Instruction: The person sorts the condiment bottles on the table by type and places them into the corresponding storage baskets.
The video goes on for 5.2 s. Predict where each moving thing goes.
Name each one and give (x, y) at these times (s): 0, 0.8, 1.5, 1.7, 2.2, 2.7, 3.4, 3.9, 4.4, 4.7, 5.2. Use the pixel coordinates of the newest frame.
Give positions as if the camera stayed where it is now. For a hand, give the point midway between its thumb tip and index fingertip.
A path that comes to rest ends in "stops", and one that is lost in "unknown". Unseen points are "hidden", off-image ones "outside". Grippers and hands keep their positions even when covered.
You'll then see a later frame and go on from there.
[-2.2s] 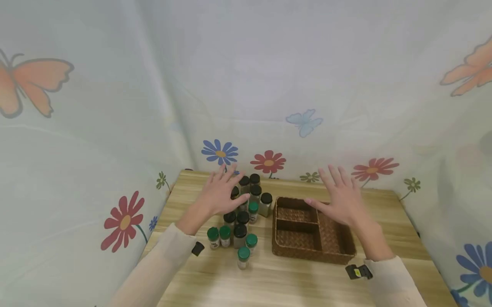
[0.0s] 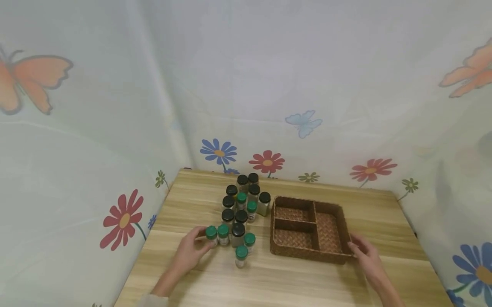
small green-capped spice bottle: (211, 236) (212, 236) (218, 230) (232, 221) (268, 215) (283, 220) (285, 228) stops
left hand: (210, 233) (210, 234) (218, 226) (231, 220) (265, 214) (280, 220) (281, 224) (279, 223) (279, 224) (275, 222) (249, 226)

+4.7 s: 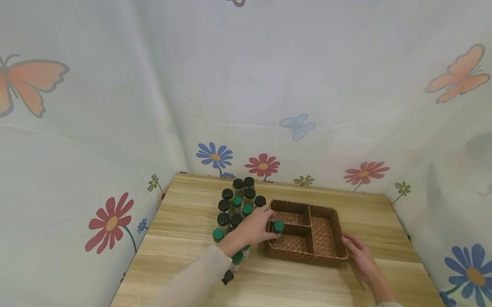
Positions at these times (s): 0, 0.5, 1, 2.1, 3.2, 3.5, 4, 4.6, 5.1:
small green-capped spice bottle: (237, 261) (237, 261) (237, 261) (237, 260) (271, 245) (282, 232) (290, 228) stops
left hand: (271, 225) (245, 229) (232, 252) (235, 256) (267, 238) (278, 226) (287, 224) stops

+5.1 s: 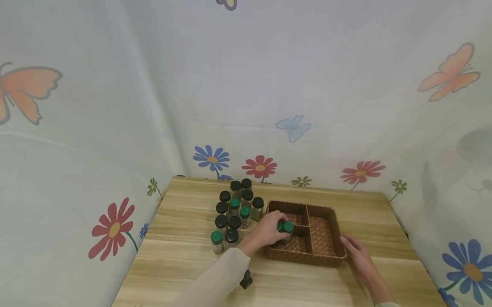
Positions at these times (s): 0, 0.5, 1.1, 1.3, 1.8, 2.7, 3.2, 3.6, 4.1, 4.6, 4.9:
small green-capped spice bottle: (243, 250) (243, 250) (243, 250) (243, 250) (243, 249) (245, 252) (267, 243) (287, 236) (297, 229) (299, 232) (298, 233)
left hand: (283, 227) (283, 227) (262, 220) (251, 230) (242, 242) (244, 245) (265, 233) (284, 227) (294, 221) (297, 226) (297, 228)

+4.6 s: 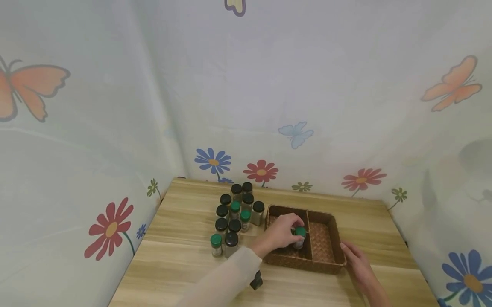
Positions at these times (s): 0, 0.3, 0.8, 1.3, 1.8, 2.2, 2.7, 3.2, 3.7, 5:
left hand: (297, 231) (297, 233) (296, 233) (296, 233) (297, 232) (298, 231) (265, 227) (219, 233) stops

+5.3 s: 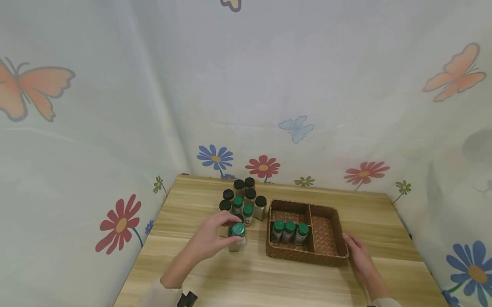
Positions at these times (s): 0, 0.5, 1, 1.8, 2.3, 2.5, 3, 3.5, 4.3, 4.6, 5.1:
small green-capped spice bottle: (239, 234) (271, 236) (277, 233) (277, 240) stops
left hand: (238, 230) (269, 231) (276, 228) (275, 235) (275, 235) (274, 235) (259, 229) (231, 228) (232, 232) (233, 234) (232, 237)

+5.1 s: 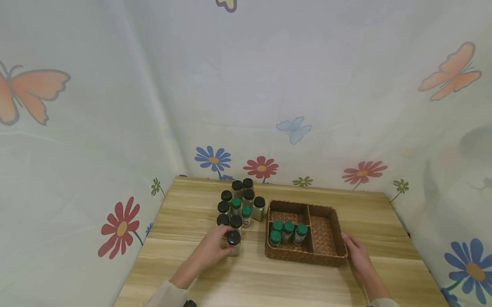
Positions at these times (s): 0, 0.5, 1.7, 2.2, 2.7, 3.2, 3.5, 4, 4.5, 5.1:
black-capped glass spice jar: (234, 243) (234, 244) (243, 242) (276, 225) (301, 210) (311, 209) (313, 206) (319, 211) (316, 214) (314, 215)
left hand: (231, 238) (232, 239) (242, 237) (269, 215) (295, 203) (305, 201) (308, 201) (315, 204) (313, 209) (311, 209)

